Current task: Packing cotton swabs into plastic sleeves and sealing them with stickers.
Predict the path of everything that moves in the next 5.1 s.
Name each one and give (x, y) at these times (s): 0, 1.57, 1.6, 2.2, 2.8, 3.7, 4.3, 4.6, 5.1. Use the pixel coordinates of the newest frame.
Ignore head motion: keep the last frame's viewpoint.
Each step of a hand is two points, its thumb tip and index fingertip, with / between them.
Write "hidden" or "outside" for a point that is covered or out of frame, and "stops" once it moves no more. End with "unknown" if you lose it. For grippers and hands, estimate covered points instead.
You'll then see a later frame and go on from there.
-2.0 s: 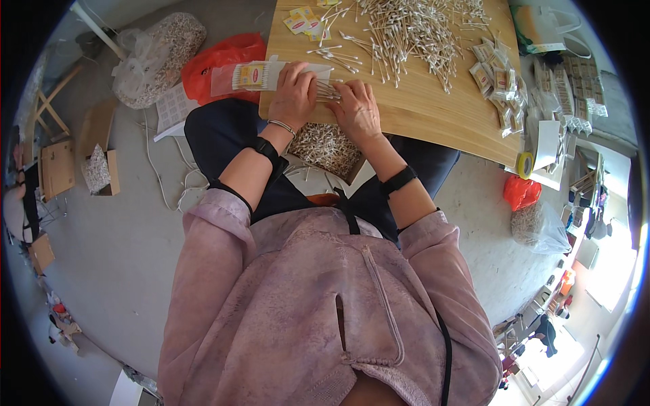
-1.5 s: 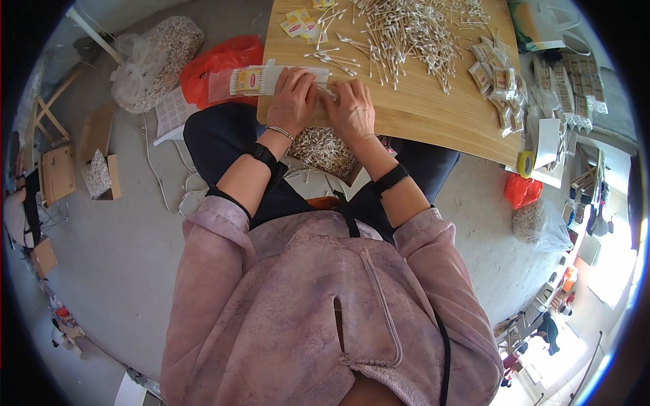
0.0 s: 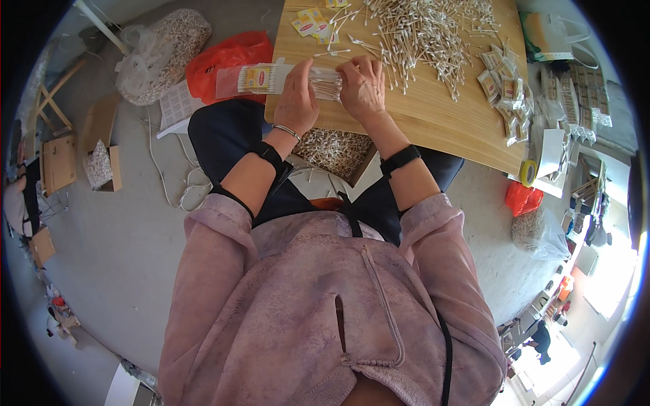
bunch of cotton swabs: (325, 84) (315, 80) (315, 80) (320, 83) (319, 82) (313, 81) stops
left hand: (310, 85)/(309, 60) (302, 74)/(301, 55) (302, 74)/(301, 55) (308, 71)/(305, 51) (297, 66)/(300, 51) (292, 65)/(299, 49) (290, 64)/(299, 47) unknown
right hand: (344, 76)/(340, 66) (313, 101)/(328, 64) (313, 102)/(328, 65) (339, 74)/(348, 56) (330, 82)/(344, 55) (305, 103)/(321, 67) (306, 112)/(320, 74) unknown

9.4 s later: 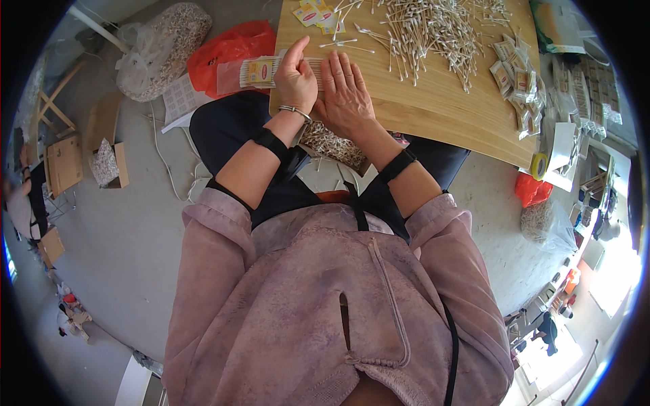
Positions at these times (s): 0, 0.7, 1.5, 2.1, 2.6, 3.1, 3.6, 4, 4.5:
left hand: (302, 60)/(305, 39) (298, 56)/(303, 40) (298, 56)/(303, 40) (295, 54)/(300, 38) (292, 55)/(300, 40) (292, 56)/(303, 43) (286, 53)/(301, 42) (284, 49)/(300, 39) (317, 101)/(318, 82)
right hand: (311, 98)/(325, 60) (338, 72)/(339, 67) (341, 62)/(339, 56) (368, 116)/(363, 111) (337, 69)/(326, 53) (350, 59)/(348, 45) (329, 77)/(346, 46) (310, 98)/(329, 58) (308, 107)/(329, 56)

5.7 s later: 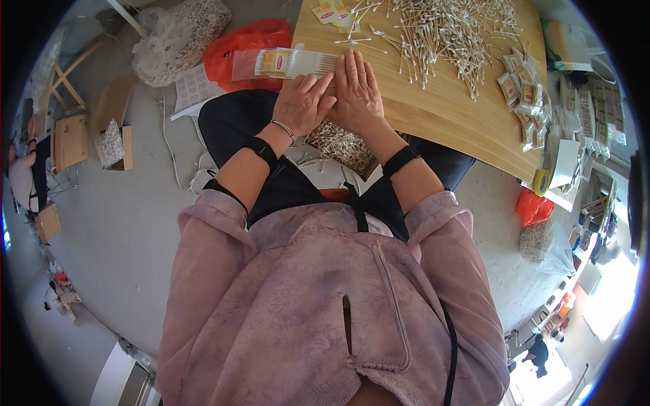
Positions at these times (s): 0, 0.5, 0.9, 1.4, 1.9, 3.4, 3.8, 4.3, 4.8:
left hand: (333, 99)/(330, 74) (337, 92)/(330, 68) (337, 91)/(331, 69) (338, 87)/(332, 63) (329, 83)/(331, 56) (310, 54)/(317, 38) (308, 52)/(315, 38) (302, 49)/(310, 37) (305, 53)/(315, 43)

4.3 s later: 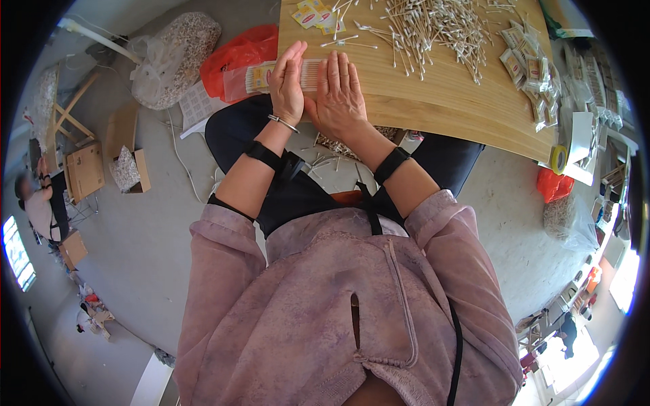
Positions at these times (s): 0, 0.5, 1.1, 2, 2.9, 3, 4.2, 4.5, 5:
clear plastic sleeve with yellow label: (256, 79) (256, 79) (256, 79) (274, 78) (280, 76) (280, 76) (261, 78) stops
bunch of cotton swabs: (314, 75) (314, 75) (310, 75) hidden (281, 75) (279, 76) (267, 77) stops
small bunch of cotton swabs: hidden hidden hidden hidden hidden hidden (410, 54) (384, 53) (346, 72)
left hand: (290, 58)/(297, 42) (294, 61)/(303, 47) (301, 62)/(310, 52) (263, 63)/(264, 56) (260, 62)/(269, 52) (260, 62)/(270, 53) (320, 76)/(325, 62) (338, 87)/(343, 71) (339, 88)/(342, 67)

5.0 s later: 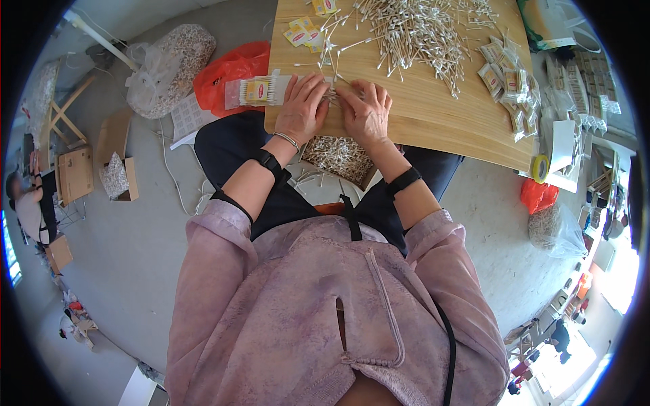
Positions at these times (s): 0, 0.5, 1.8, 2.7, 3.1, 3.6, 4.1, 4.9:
small bunch of cotton swabs: (332, 89) (328, 87) (335, 98) (339, 95) (344, 95) (341, 96) (344, 96) (338, 97)
left hand: (325, 104)/(328, 84) (327, 106)/(325, 97) (333, 108)/(327, 106) (331, 104)/(325, 84) (329, 103)/(323, 79) (326, 103)/(325, 86) (331, 107)/(326, 101) (331, 106)/(330, 92)
right hand: (344, 101)/(340, 91) (328, 69)/(334, 59) (335, 61)/(335, 59) (348, 90)/(342, 87) (355, 78)/(362, 77) (360, 91)/(360, 91) (358, 108)/(358, 102) (376, 86)/(379, 84)

